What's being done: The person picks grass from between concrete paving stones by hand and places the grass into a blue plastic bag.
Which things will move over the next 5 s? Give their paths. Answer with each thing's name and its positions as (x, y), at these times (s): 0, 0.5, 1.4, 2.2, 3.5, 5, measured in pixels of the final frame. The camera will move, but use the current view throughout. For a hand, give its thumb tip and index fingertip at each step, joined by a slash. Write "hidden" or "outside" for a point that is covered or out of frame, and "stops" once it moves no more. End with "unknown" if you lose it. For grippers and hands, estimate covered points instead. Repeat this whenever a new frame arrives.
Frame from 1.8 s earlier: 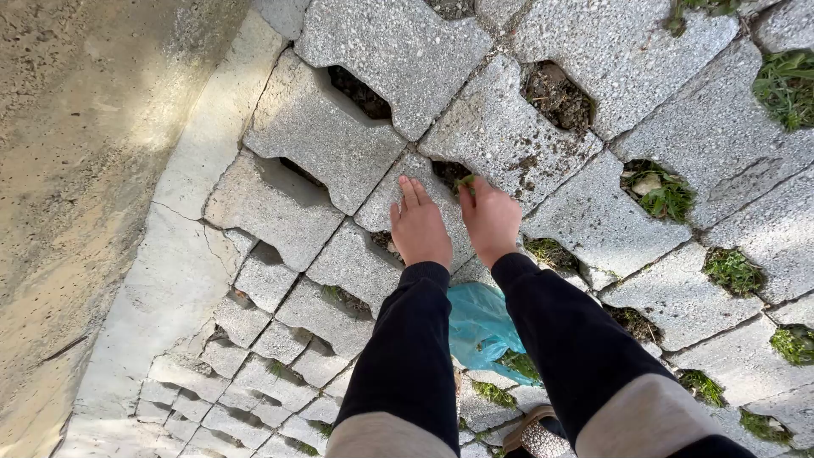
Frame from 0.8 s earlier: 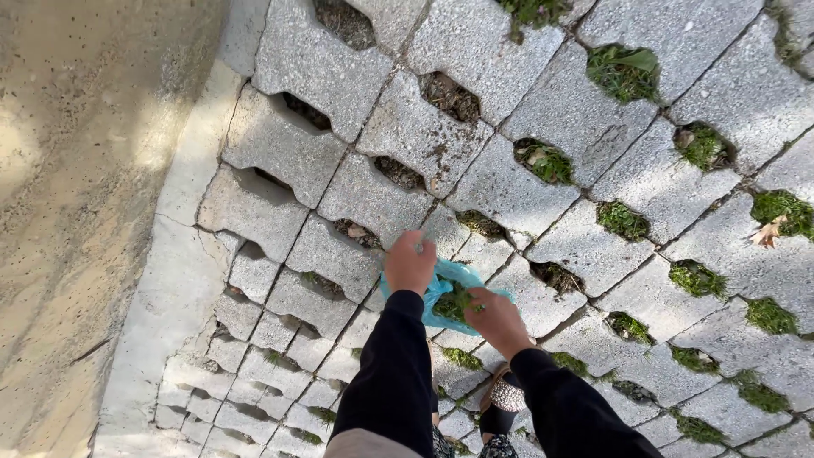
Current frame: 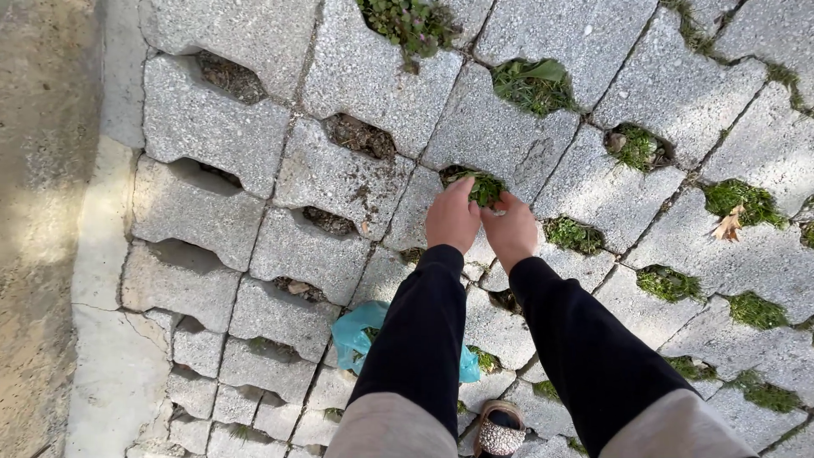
pinch of green leaves: (481, 188) (475, 180) (478, 204) hidden hidden hidden
grass tuft with broad leaf: (537, 75) (537, 75) (537, 75) (527, 78) (513, 86) (543, 130)
left hand: (473, 202)/(471, 178) (474, 202)/(482, 209) (475, 209)/(473, 200) (482, 131)/(470, 130) (481, 140)/(469, 136) (478, 134)/(460, 128)
right hand: (484, 210)/(502, 195) (473, 187)/(480, 189) (483, 209)/(482, 207) (530, 100)/(524, 75) (521, 87)/(522, 89) (548, 127)/(534, 137)

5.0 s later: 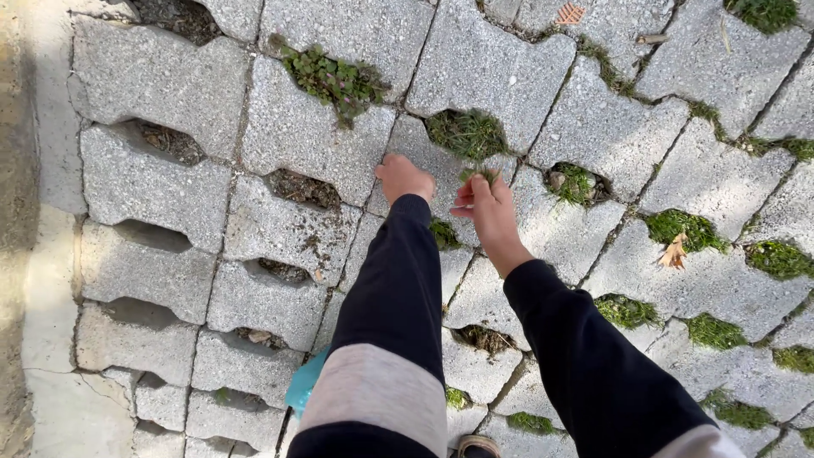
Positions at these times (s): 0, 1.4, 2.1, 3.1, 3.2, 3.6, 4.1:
leafy weed clump: (334, 79) (334, 79) (334, 79) (334, 79) (334, 79) (312, 82) (322, 83)
left hand: (422, 179)/(404, 174) (342, 411)/(377, 409) (334, 357)/(365, 356) (302, 172)/(264, 142) (309, 158)/(258, 116) (273, 136)/(258, 109) (281, 135)/(268, 111)
right hand: (478, 178)/(466, 187) (433, 299)/(445, 275) (438, 263)/(440, 244) (363, 198)/(372, 153) (349, 162)/(353, 100) (310, 112)/(328, 93) (338, 105)/(349, 110)

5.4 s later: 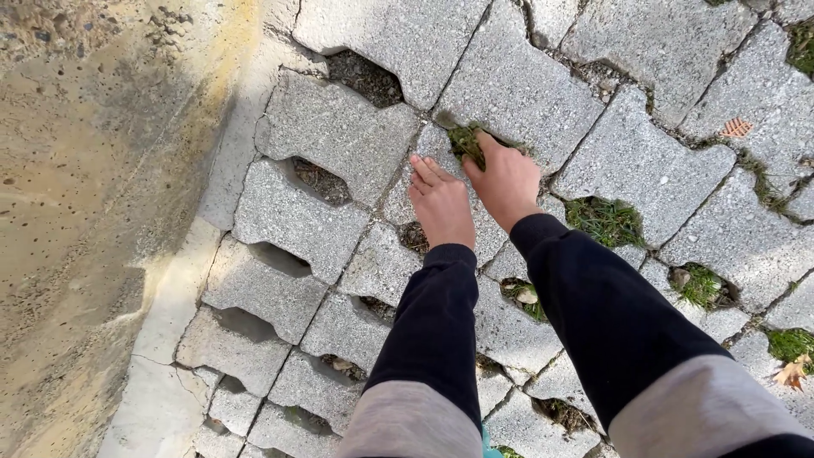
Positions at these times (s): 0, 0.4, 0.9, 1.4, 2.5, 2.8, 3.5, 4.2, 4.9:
leafy weed clump: (468, 141) (464, 142) (485, 139) (467, 157) (574, 145) (515, 148) (494, 153) (497, 151) (505, 173)
right hand: (464, 161)/(477, 140) (476, 154)/(477, 146) (495, 157)/(496, 160) (485, 155)/(476, 154) (571, 160)/(564, 158) (485, 158)/(524, 161) (494, 168)/(515, 170) (492, 168)/(496, 184) (507, 190)/(511, 168)

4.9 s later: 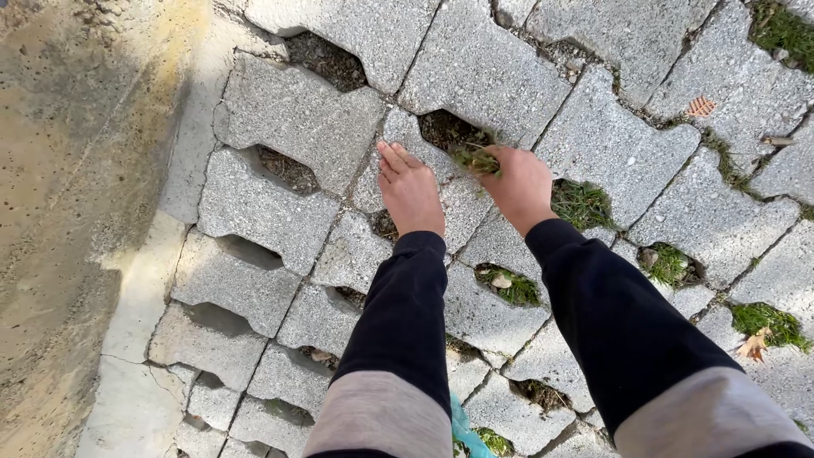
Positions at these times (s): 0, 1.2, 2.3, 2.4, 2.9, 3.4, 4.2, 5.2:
blue plastic bag: (468, 433) (468, 433) outside outside outside outside outside outside
leafy weed clump: (478, 160) (514, 365) hidden hidden hidden hidden hidden hidden
left hand: (400, 179)/(393, 149) (404, 371)/(385, 398) outside outside outside outside outside outside
right hand: (481, 177)/(484, 155) (492, 363)/(501, 373) outside outside outside outside outside outside

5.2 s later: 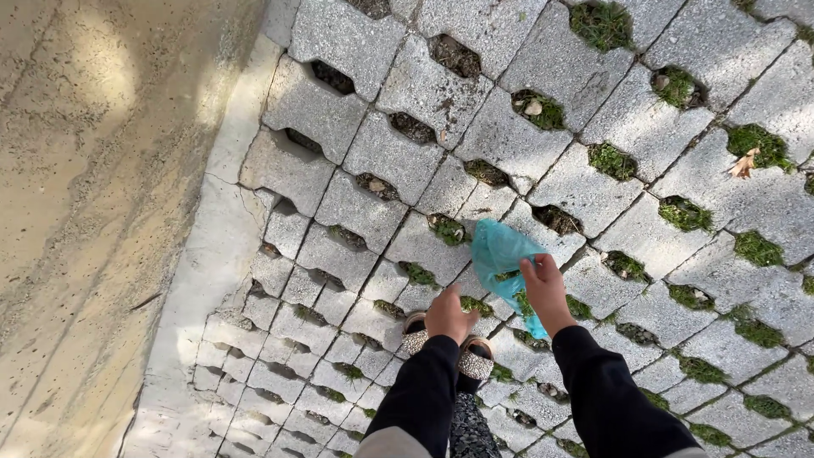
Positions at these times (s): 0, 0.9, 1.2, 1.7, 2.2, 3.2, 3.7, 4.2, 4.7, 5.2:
blue plastic bag: (506, 267) (542, 296) (508, 322) (457, 348) (424, 334) stops
green grass tuft: (417, 274) (417, 274) (417, 274) (417, 274) (417, 274) (414, 264) (421, 268) (420, 268) (418, 268) (422, 298)
left hand: (474, 311)/(460, 288) (496, 291)/(500, 313) (478, 347)/(468, 354) (451, 363)/(445, 369) (425, 308)/(419, 304) (416, 276)/(416, 275) (421, 271)/(423, 277) (420, 276)/(420, 276) (418, 280)/(418, 280) (424, 311)/(422, 309)
right hand: (525, 262)/(527, 262) (581, 298)/(573, 305) (544, 309)/(537, 312) (478, 353)/(478, 367) (447, 311)/(449, 313) (415, 264)/(424, 275) (426, 274)/(431, 278) (425, 277)/(429, 278) (423, 284)/(428, 284) (429, 317)/(433, 318)

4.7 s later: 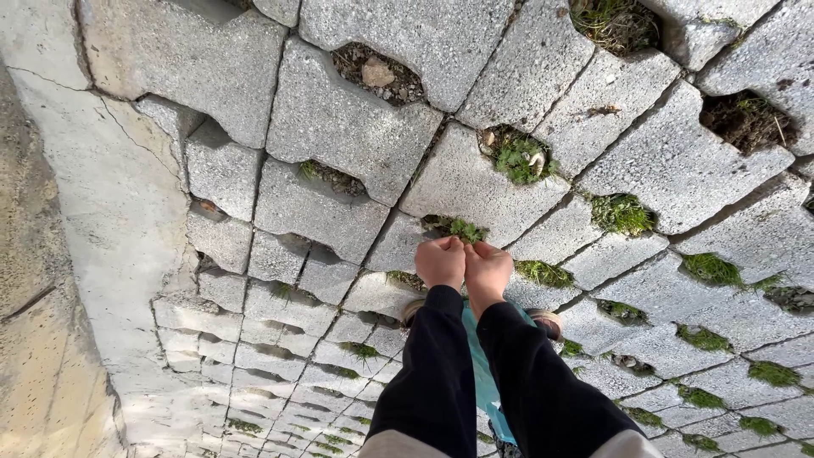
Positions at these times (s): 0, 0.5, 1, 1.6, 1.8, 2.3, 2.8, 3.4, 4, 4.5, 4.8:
blue plastic bag: (485, 379) (485, 379) (500, 370) (508, 364) (516, 361) (619, 438) (804, 432) hidden hidden hidden hidden
green grass tuft: (460, 229) (468, 276) (555, 293) (594, 326) (589, 327) (544, 374) hidden hidden hidden hidden hidden
left hand: (454, 241)/(452, 239) (466, 290)/(462, 286) (511, 358)/(496, 389) (503, 346)/(486, 373) (517, 346)/(521, 353) (571, 427)/(540, 363) outside/(727, 421) outside unknown
right hand: (462, 248)/(469, 245) (473, 296)/(478, 294) (555, 306)/(557, 307) (598, 333)/(595, 330) (595, 339)/(592, 336) (556, 379)/(556, 380) (581, 362)/(581, 358) outside outside unknown

